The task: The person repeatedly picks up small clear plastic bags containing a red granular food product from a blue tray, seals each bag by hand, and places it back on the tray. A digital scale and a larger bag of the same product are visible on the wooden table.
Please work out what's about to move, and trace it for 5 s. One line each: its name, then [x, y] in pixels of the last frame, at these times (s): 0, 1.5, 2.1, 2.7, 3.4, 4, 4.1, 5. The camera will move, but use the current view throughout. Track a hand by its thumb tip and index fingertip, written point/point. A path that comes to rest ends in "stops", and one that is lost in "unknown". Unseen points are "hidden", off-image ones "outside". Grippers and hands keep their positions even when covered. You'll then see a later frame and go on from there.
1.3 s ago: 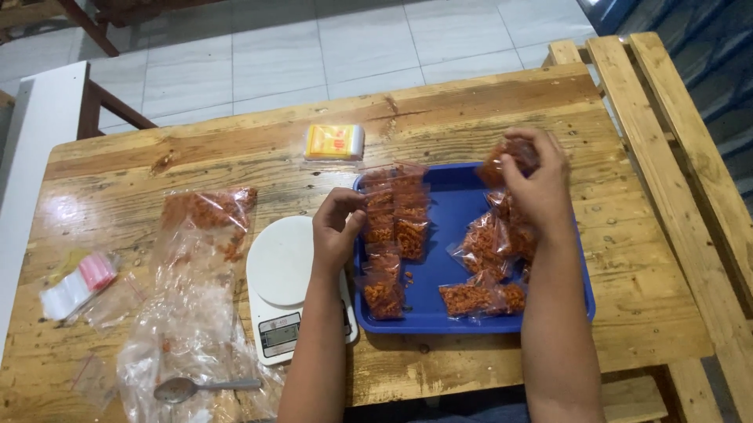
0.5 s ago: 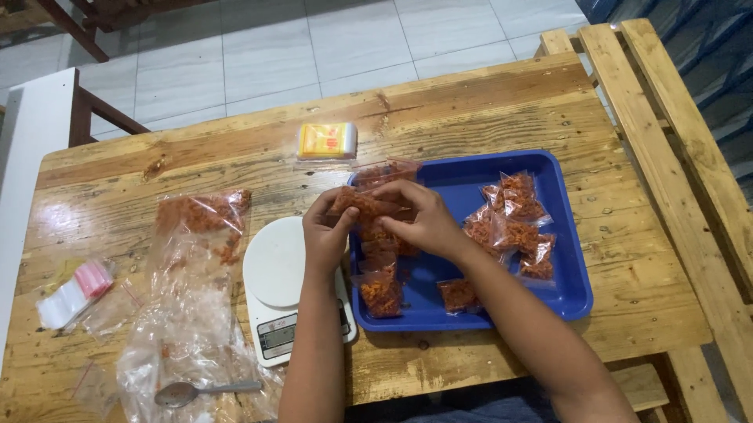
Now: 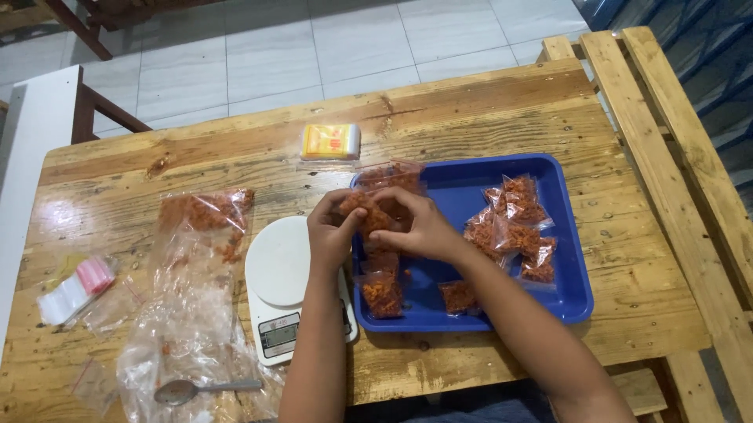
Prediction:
small clear bag of red snack: [367, 215] [409, 247] [410, 235] [412, 249] [412, 249] [412, 249] [412, 249] hidden
small clear bag of red snack: [519, 194] [519, 194] [519, 194] [514, 194] [373, 205] [375, 214] [373, 211] [416, 242]
left hand: [366, 210]/[355, 191] [347, 200]/[356, 201] [349, 202]/[359, 201] [351, 201]/[360, 201] [377, 216]/[372, 201] [374, 219]/[364, 201] [378, 218]/[368, 196] [349, 197]/[359, 227]
right hand: [372, 233]/[367, 197] [416, 280]/[398, 229] [412, 250]/[411, 219] [501, 201]/[512, 178] [388, 217]/[390, 211] [382, 233]/[375, 211] [390, 228]/[384, 209] [412, 245]/[412, 240]

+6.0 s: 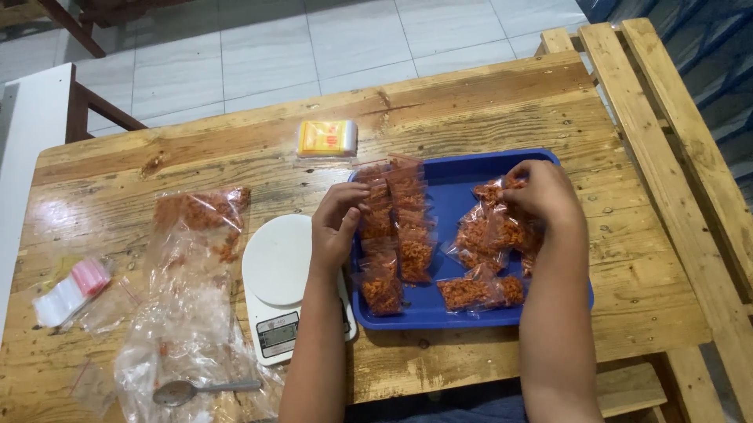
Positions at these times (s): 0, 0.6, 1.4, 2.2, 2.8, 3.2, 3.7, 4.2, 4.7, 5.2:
small clear bag of red snack: [515, 190] [395, 186] [382, 219] [418, 262] stops
small clear bag of red snack: [513, 233] [513, 233] [513, 233] [513, 233] [513, 233] [513, 233] [513, 233] [513, 233] [508, 232] [384, 193]
left hand: [354, 203]/[368, 193] [385, 227]/[369, 189] [386, 234]/[369, 202] [339, 202]/[357, 195] [354, 193]/[350, 170] [356, 195]/[353, 171] [356, 193]/[354, 171] [355, 193]/[354, 173] [354, 191]/[354, 172] [387, 227]/[361, 177]
right hand: [498, 205]/[503, 190] [405, 208]/[412, 187] [382, 222]/[379, 211] [421, 266]/[411, 228] [417, 293]/[382, 242] [419, 283]/[374, 262] [423, 284]/[387, 241] [414, 291]/[388, 239] [495, 236]/[491, 216] [408, 184]/[418, 174]

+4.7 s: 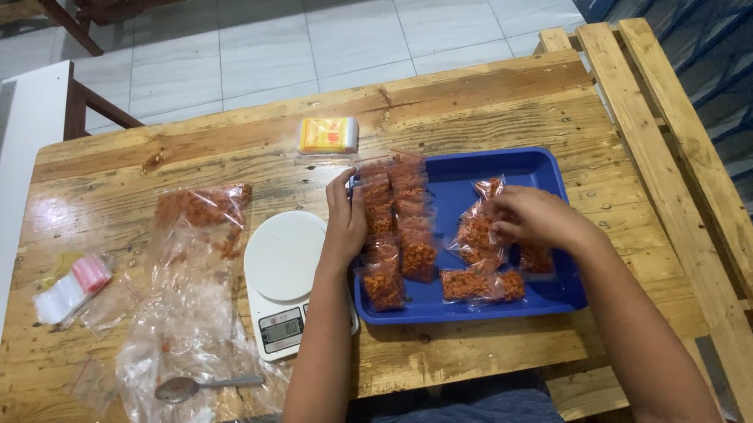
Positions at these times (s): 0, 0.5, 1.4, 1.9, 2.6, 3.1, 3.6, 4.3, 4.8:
small clear bag of red snack: [508, 226] [387, 187] [374, 199] [374, 204] [378, 202] [378, 206] [373, 205] [421, 278] [421, 278]
left hand: [355, 187]/[355, 168] [389, 222]/[362, 172] [375, 206]/[361, 181] [383, 211]/[368, 191] [375, 205]/[364, 191] [376, 207]/[358, 187] [376, 212]/[359, 196] [358, 196]/[358, 200] [351, 191]/[357, 206]
right hand: [495, 231]/[490, 211] [409, 179]/[419, 169] [383, 212]/[374, 192] [384, 220]/[377, 196] [381, 219]/[374, 194] [385, 212]/[380, 193] [387, 212]/[388, 187] [428, 262]/[418, 239] [491, 247]/[485, 210]

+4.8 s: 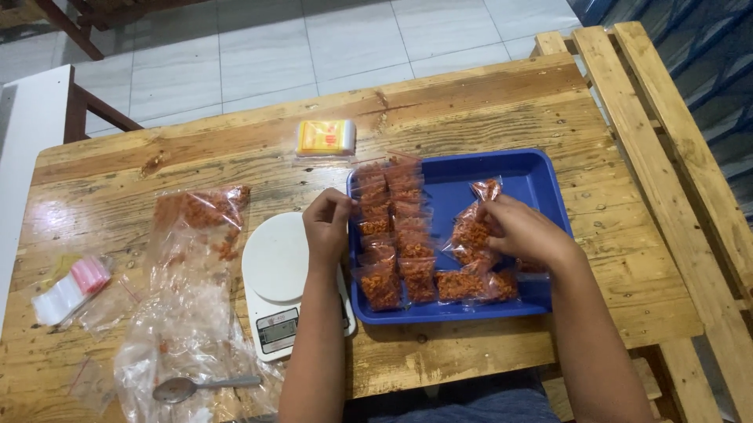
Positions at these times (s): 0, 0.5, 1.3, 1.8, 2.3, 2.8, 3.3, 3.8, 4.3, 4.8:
small clear bag of red snack: [473, 230] [463, 233] [376, 200] [365, 199] [372, 198] [421, 276] stops
small clear bag of red snack: hidden hidden hidden [470, 218] [470, 218] [470, 218] [470, 218] [470, 218] [457, 206] [370, 206]
left hand: [347, 193]/[353, 208] [364, 200]/[368, 201] [379, 207]/[368, 205] [351, 197]/[345, 181] [365, 202]/[353, 195] [326, 195]/[357, 184] [330, 195]/[360, 188] [331, 195]/[361, 188] [373, 209]/[370, 188] [369, 210]/[354, 198]
right hand: [487, 248]/[481, 211] [473, 257]/[475, 223] [387, 213]/[382, 192] [377, 225]/[367, 199] [375, 212]/[369, 196] [433, 293]/[431, 280] [431, 303]/[415, 264] [453, 239]/[453, 206] [451, 225]/[450, 202] [383, 220]/[376, 194]

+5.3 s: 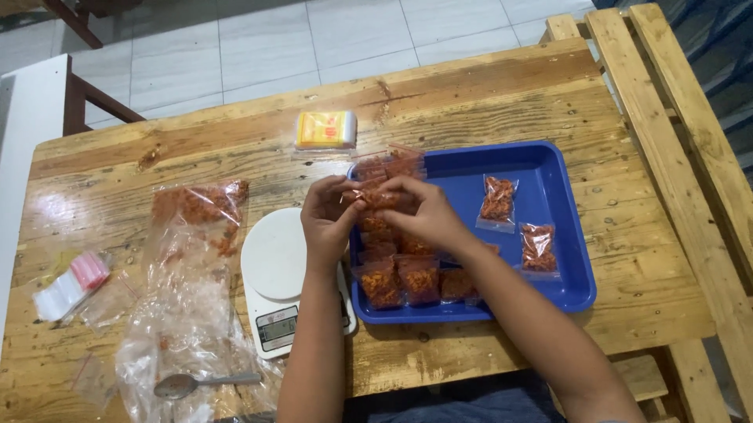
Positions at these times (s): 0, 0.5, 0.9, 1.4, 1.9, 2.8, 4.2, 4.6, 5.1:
small clear bag of red snack: [376, 196] [455, 162] [438, 164] [433, 166] [433, 166] [433, 166] hidden hidden hidden
small clear bag of red snack: [498, 202] [498, 202] [498, 202] [496, 200] [453, 172] [370, 200] [443, 173] stops
small clear bag of red snack: [470, 253] [470, 253] [470, 253] [470, 253] [470, 253] [470, 253] [470, 253] [471, 252] [398, 189]
left hand: [365, 200]/[344, 177] [340, 186]/[350, 178] [346, 186]/[357, 181] [347, 188]/[360, 182] [384, 222]/[371, 183] [374, 200]/[366, 196] [345, 188]/[362, 210] [337, 190]/[362, 204] [384, 212]/[373, 178]
right hand: [379, 215]/[371, 192] [450, 163]/[454, 145] [434, 174]/[436, 153] [490, 219]/[490, 176] [429, 197]/[448, 164] [380, 208]/[375, 189] [454, 191]/[469, 163] [461, 260]/[466, 241] [400, 199]/[402, 173]

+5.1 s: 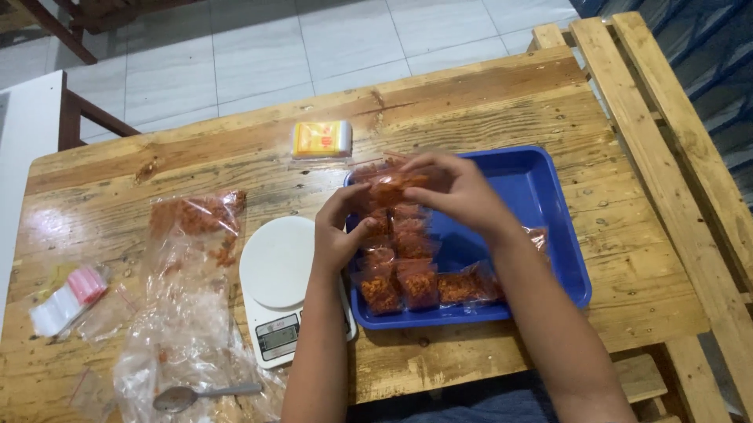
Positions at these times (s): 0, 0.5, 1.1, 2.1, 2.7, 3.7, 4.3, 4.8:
small clear bag of red snack: [394, 188] [359, 200] [362, 205] [370, 213] [378, 202] [391, 203] [384, 213] [461, 191]
left hand: [381, 217]/[369, 184] [365, 207]/[346, 182] [374, 214]/[347, 191] [377, 219]/[348, 178] [375, 215]/[358, 183] [377, 216]/[365, 183] [376, 226]/[361, 208] [334, 196]/[348, 227]
right hand: [396, 204]/[397, 178] [376, 216]/[373, 193] [377, 222]/[368, 197] [377, 236]/[364, 202] [386, 216]/[373, 195] [385, 211]/[377, 193] [392, 220]/[379, 202] [459, 205]/[458, 185]

